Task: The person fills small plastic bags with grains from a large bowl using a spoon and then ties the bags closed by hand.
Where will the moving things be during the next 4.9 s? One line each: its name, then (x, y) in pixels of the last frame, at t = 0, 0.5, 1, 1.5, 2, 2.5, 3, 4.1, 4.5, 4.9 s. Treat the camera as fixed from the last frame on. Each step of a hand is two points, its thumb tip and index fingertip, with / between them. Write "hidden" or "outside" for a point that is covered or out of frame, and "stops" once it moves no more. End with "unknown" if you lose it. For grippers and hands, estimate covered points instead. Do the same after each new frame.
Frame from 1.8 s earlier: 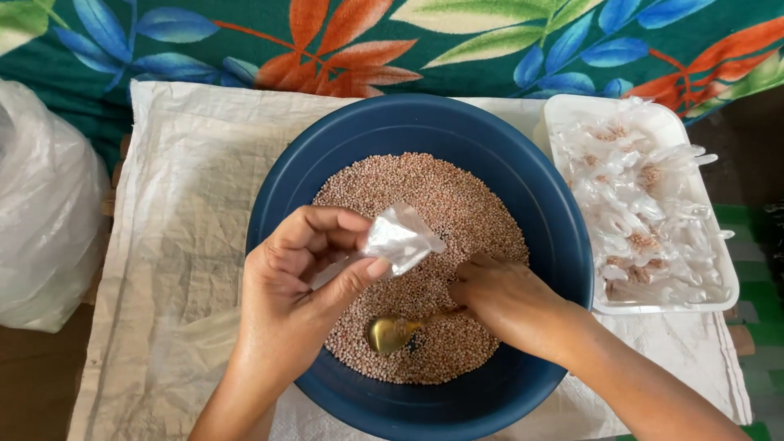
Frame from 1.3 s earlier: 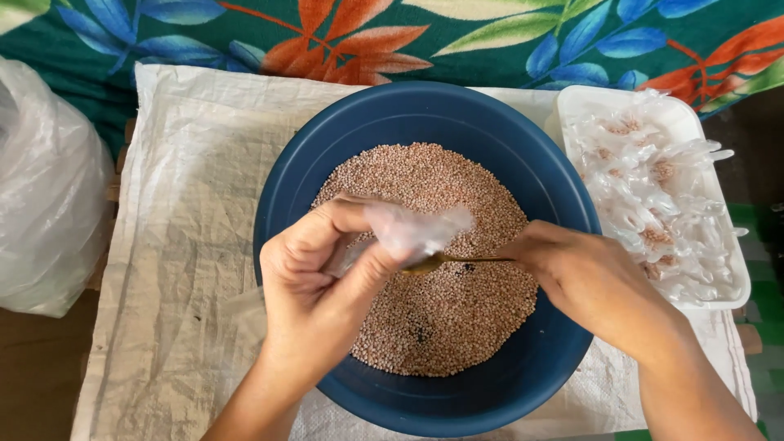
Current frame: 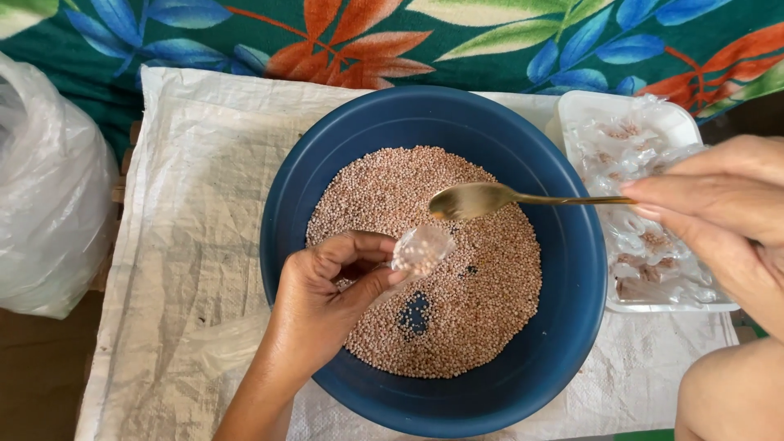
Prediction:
gold metal spoon: (524, 198) (477, 321) (514, 210) (441, 314) (421, 327) stops
small clear plastic bag: (418, 252) (417, 259) (418, 256) (420, 255) (486, 178) (446, 222) (554, 208) (501, 264) (481, 298) (473, 303)
left hand: (402, 277)/(400, 252) (402, 275)/(402, 252) (403, 277)/(404, 249) (407, 274)/(404, 245) (462, 208)/(455, 196) (504, 236)/(519, 187) (471, 287)/(460, 325) (456, 343)/(453, 342) (419, 366)/(398, 371) (458, 292)/(459, 277)
right hand: (644, 207)/(621, 185) (525, 307)/(520, 314) (627, 210)/(599, 184) (491, 307)/(477, 299) (557, 132)/(582, 122) (467, 202)/(475, 207) (731, 45)/(735, 62) (476, 286)/(481, 332) (584, 173)/(586, 217) (635, 338)/(565, 403)

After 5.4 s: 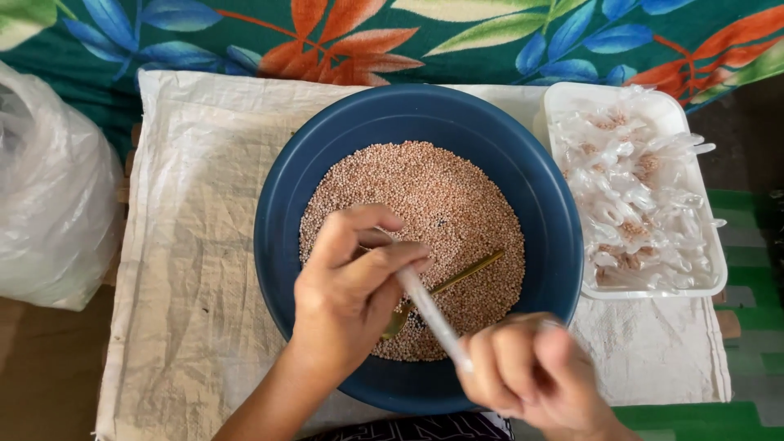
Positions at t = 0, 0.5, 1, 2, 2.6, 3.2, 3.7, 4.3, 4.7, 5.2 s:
small clear plastic bag: (419, 296) (422, 302) (403, 275) (430, 286) (418, 278) (418, 286) (448, 317) (437, 317) (450, 343) (459, 322)
left hand: (422, 261)/(425, 248) (441, 302)/(428, 275) (407, 271)/(408, 272) (435, 313)/(443, 303) (422, 291)/(420, 260) (416, 294)/(412, 289) (440, 317)/(431, 311) (430, 306)/(424, 322) (435, 319)/(433, 320) (446, 333)/(436, 334)
right hand: (553, 337)/(529, 402) (510, 227)/(494, 282) (404, 324)/(413, 313) (442, 287)/(449, 281) (440, 289)/(436, 290) (421, 314)/(436, 307) (465, 305)/(463, 307) (443, 304)/(451, 313) (474, 313)/(471, 314) (477, 303)/(476, 312)

